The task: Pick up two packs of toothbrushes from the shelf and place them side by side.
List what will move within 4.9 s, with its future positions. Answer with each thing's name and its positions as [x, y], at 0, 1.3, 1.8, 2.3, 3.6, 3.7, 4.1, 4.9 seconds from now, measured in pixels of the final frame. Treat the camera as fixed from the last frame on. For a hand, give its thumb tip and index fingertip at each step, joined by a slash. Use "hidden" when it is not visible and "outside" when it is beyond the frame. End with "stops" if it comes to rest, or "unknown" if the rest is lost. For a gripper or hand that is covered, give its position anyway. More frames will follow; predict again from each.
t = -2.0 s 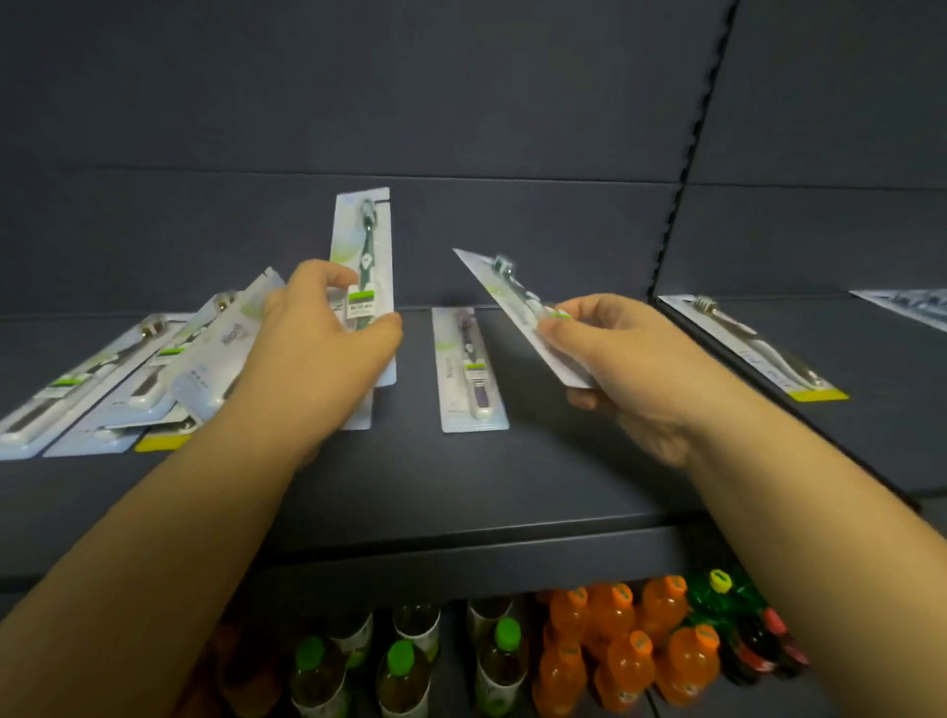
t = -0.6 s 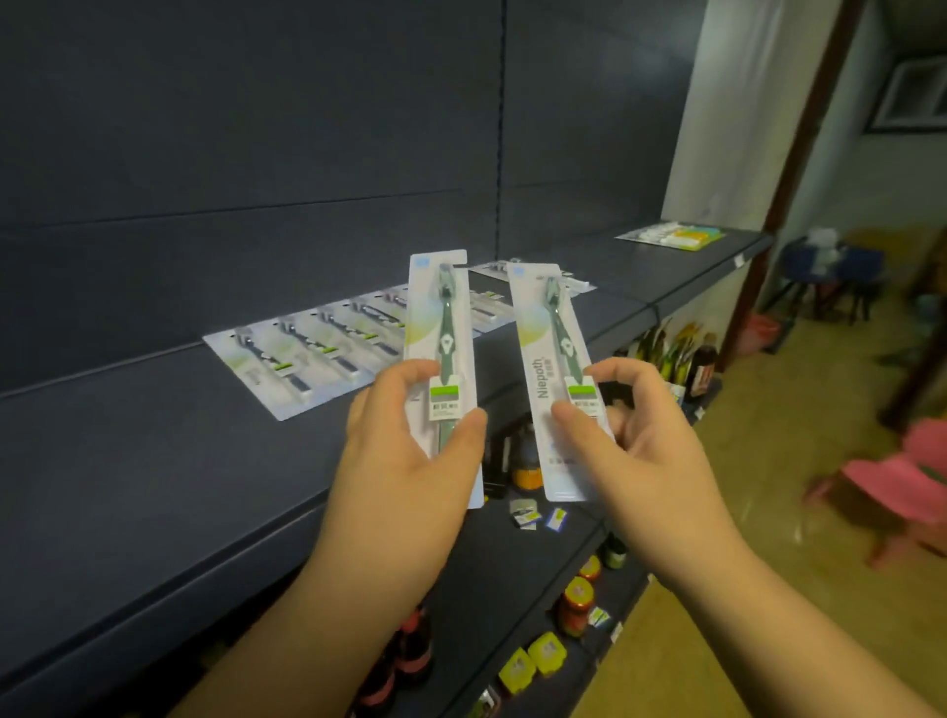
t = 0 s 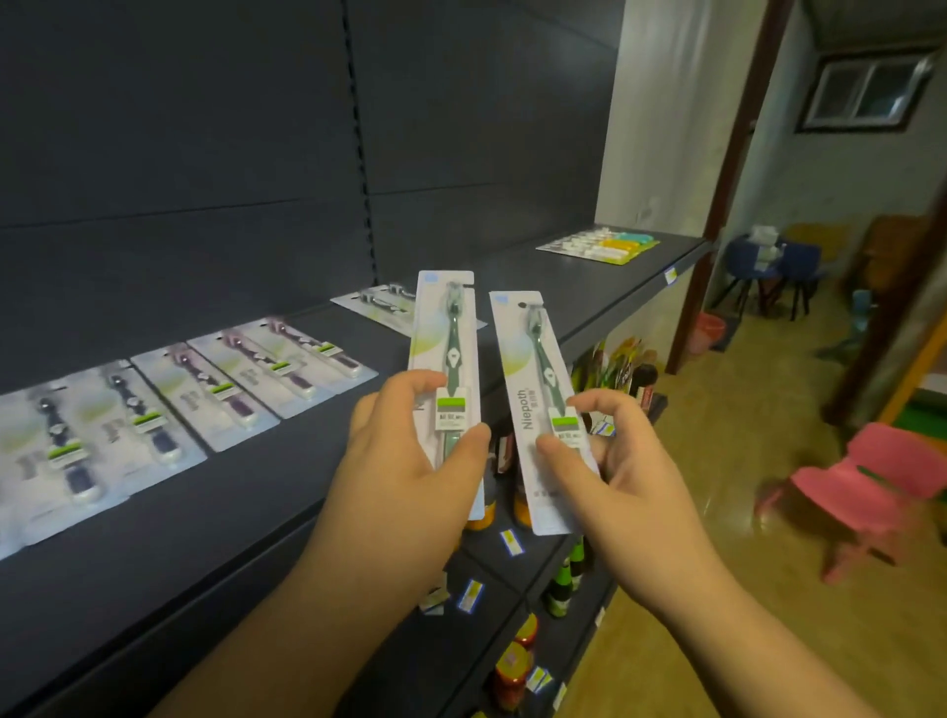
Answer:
green toothbrush pack: [448, 392] [475, 283] [480, 274] [466, 287] [465, 296] [465, 296] [465, 296] hidden
green toothbrush pack: [545, 410] [488, 278] [502, 275] [512, 270] [536, 263] [551, 269] [569, 253] hidden
left hand: [476, 415]/[453, 365] [494, 286]/[468, 273] [505, 282]/[478, 273] [491, 288]/[460, 301] [499, 270]/[465, 270] [499, 272]/[467, 263] [446, 319]/[399, 303] unknown
right hand: [547, 436]/[564, 409] [485, 281]/[494, 281] [484, 282]/[490, 281] [487, 283]/[485, 283] [499, 245]/[488, 248] [499, 257]/[491, 262] [457, 280]/[438, 270] unknown

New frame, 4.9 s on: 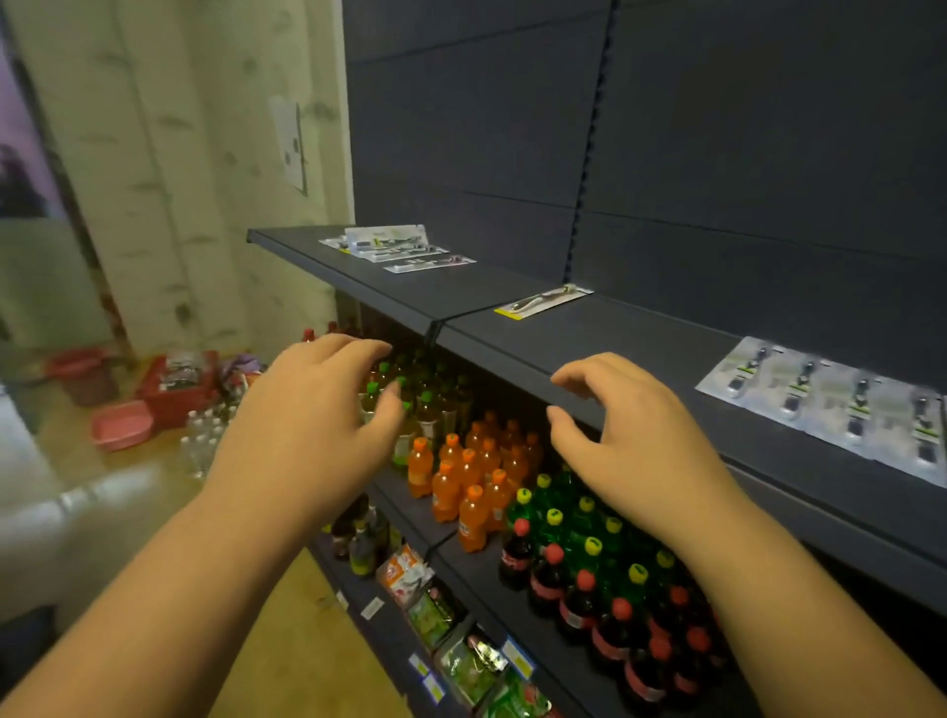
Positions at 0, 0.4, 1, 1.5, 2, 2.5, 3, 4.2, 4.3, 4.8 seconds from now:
green toothbrush pack: hidden [410, 257] [410, 257] [410, 257] [410, 257] [414, 260] [417, 263] [440, 258] [450, 267] [536, 325]
purple toothbrush pack: [431, 264] [431, 264] [431, 264] [431, 264] [431, 264] [429, 271] [449, 265] [481, 287] [498, 300] [600, 383]
left hand: [400, 383]/[390, 341] [326, 336]/[323, 315] [304, 279]/[303, 265] [276, 247]/[282, 234] [338, 239]/[348, 230] [401, 240]/[393, 243] [398, 249]/[392, 251] [410, 254]/[414, 237] [420, 264]/[424, 245] [501, 327]/[507, 302]
right hand: [549, 408]/[546, 377] [431, 359]/[431, 341] [362, 286]/[365, 273] [330, 254]/[339, 245] [361, 226]/[381, 220] [403, 252]/[413, 264] [421, 247]/[430, 254] [422, 262]/[436, 262] [434, 274]/[450, 276] [519, 342]/[544, 350]

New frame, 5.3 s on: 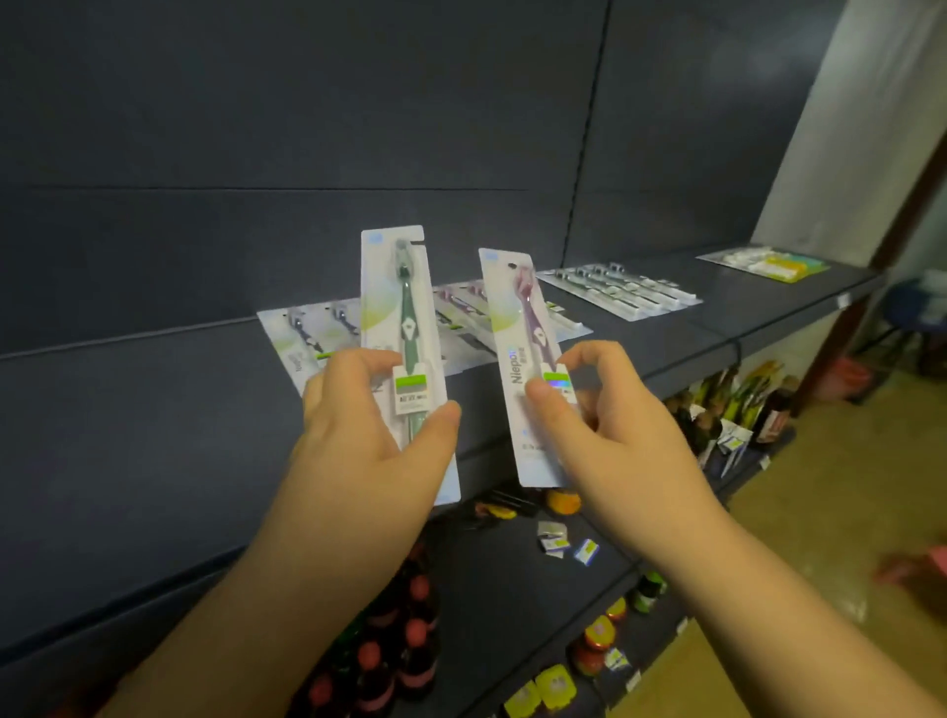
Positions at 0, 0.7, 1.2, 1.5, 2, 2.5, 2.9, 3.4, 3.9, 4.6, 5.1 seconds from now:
green toothbrush pack: [408, 364] [531, 325] [559, 317] [518, 322] [500, 323] [534, 323] [501, 304] [497, 318] [480, 320] [463, 327] [463, 327]
purple toothbrush pack: [531, 366] [633, 341] [612, 327] [524, 317] [485, 331] [439, 318] stops
left hand: [447, 391]/[402, 354] [614, 330]/[590, 304] [713, 302]/[677, 289] [665, 295]/[638, 281] [630, 294]/[594, 277] [664, 284]/[640, 269] [619, 284]/[602, 275] [619, 297]/[608, 297] [610, 303]/[603, 300] [668, 294]/[639, 273] [634, 387]/[566, 354]
right hand: [536, 384]/[559, 380] [683, 334]/[689, 328] [716, 306]/[718, 309] [623, 286]/[619, 281] [568, 300]/[562, 301] [613, 281]/[604, 279] [626, 300]/[600, 302] [634, 301]/[605, 294] [640, 303]/[612, 298] [673, 274]/[658, 268] [666, 344]/[626, 313]

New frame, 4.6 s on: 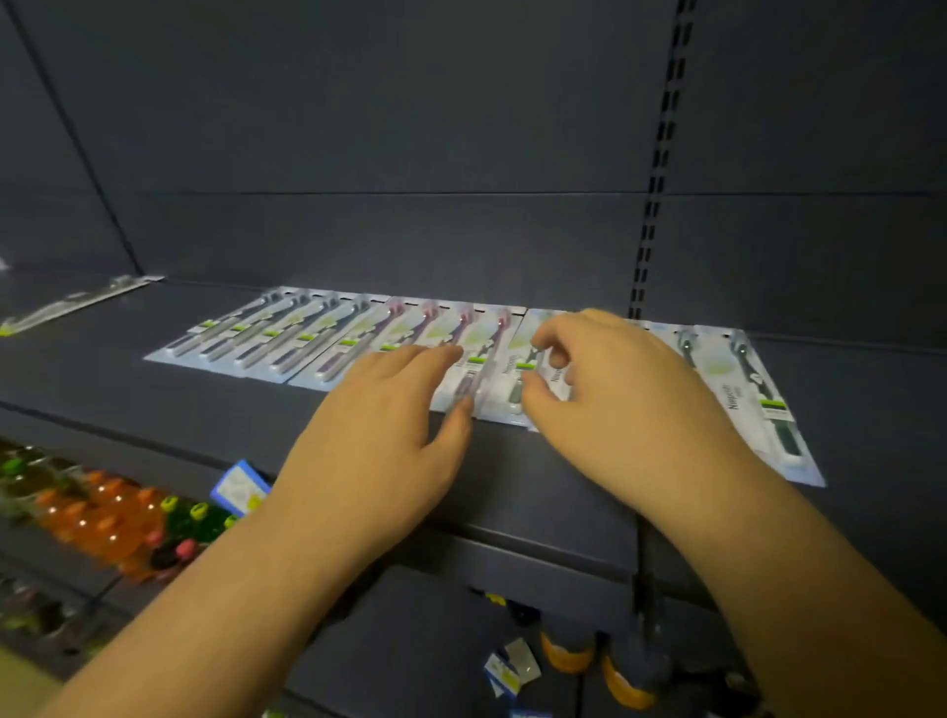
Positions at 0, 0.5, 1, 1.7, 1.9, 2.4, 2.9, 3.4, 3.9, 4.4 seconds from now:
left hand: [469, 399]/[463, 344] outside outside outside outside outside outside outside outside outside
right hand: [527, 369]/[530, 350] [80, 421]/[116, 365] outside outside outside outside outside outside outside outside

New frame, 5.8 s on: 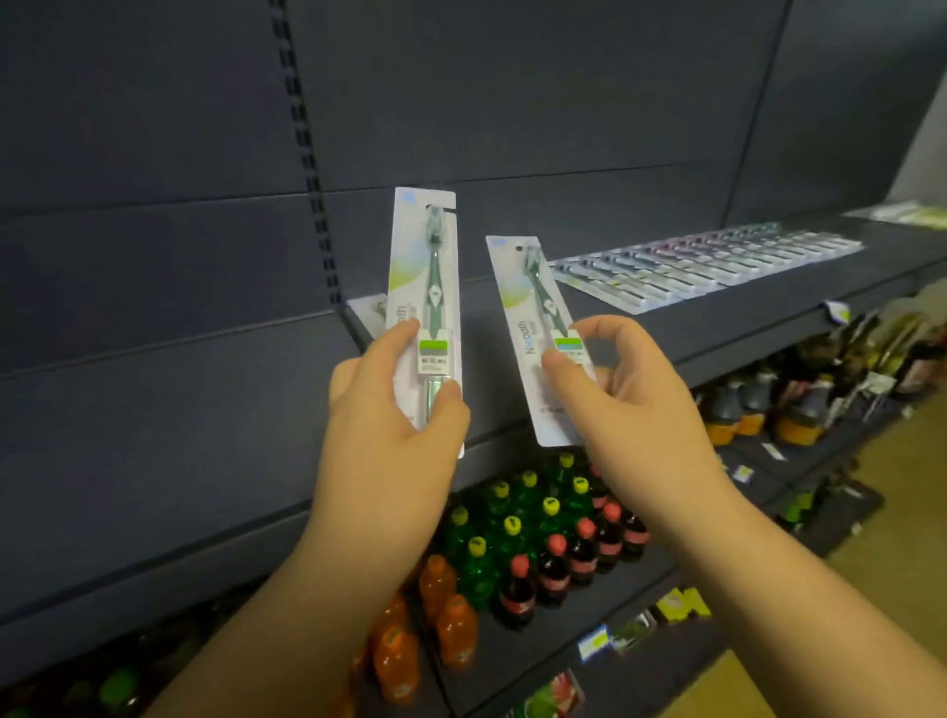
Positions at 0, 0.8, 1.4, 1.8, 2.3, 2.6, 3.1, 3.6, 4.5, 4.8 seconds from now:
green toothbrush pack: [428, 318] [838, 312] [886, 243] [881, 239] [896, 231] [862, 232] [815, 227] [804, 235] [786, 244] [786, 243]
green toothbrush pack: [540, 339] [928, 336] [917, 262] [921, 250] [916, 246] [867, 230] [804, 243] [784, 250] [775, 251] [769, 253]
left hand: [449, 374]/[416, 303] [918, 327]/[882, 281] [931, 247]/[925, 222] outside/[913, 212] outside outside/[911, 199] [899, 216]/[867, 191] [879, 228]/[867, 226] [875, 227]/[840, 217] [880, 224]/[843, 217]
right hand: [548, 353]/[560, 336] outside outside outside outside [938, 214]/[928, 215] [863, 219]/[865, 221] [854, 226]/[854, 226] [860, 222]/[863, 222] [864, 216]/[851, 216]

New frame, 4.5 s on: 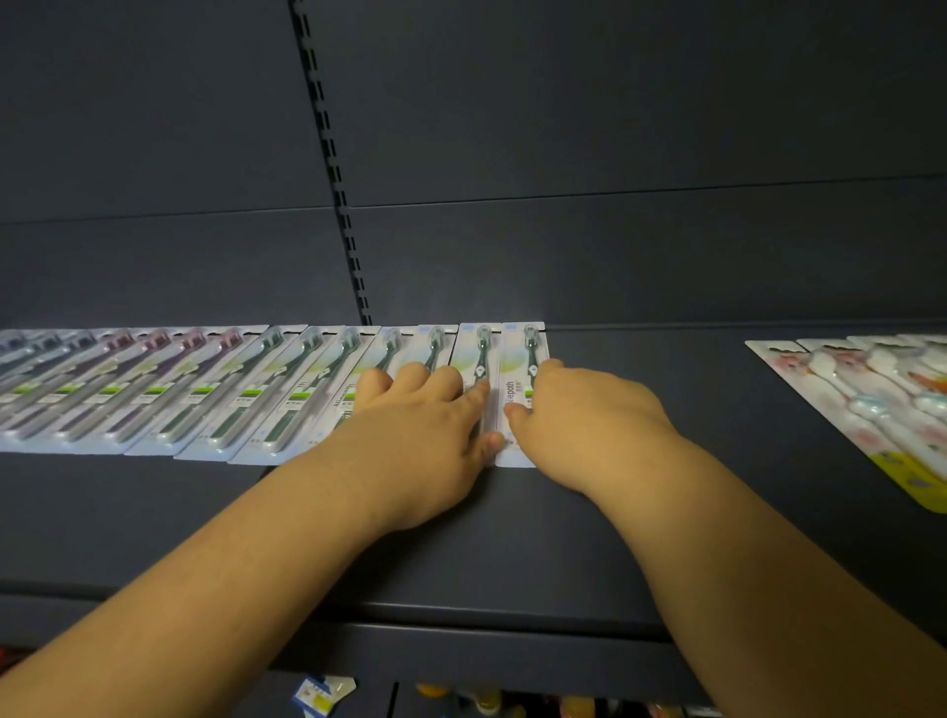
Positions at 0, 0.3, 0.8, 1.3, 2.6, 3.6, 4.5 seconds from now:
green toothbrush pack: [476, 385] [471, 384] [474, 356] [474, 356] hidden hidden hidden
green toothbrush pack: [522, 389] [516, 388] [533, 350] [533, 350] hidden hidden hidden
left hand: [504, 420]/[492, 364] [503, 417]/[488, 367] [292, 419]/[293, 358] outside outside outside outside
right hand: [518, 391]/[547, 393] [509, 380]/[549, 366] [349, 400]/[370, 371] outside outside outside outside

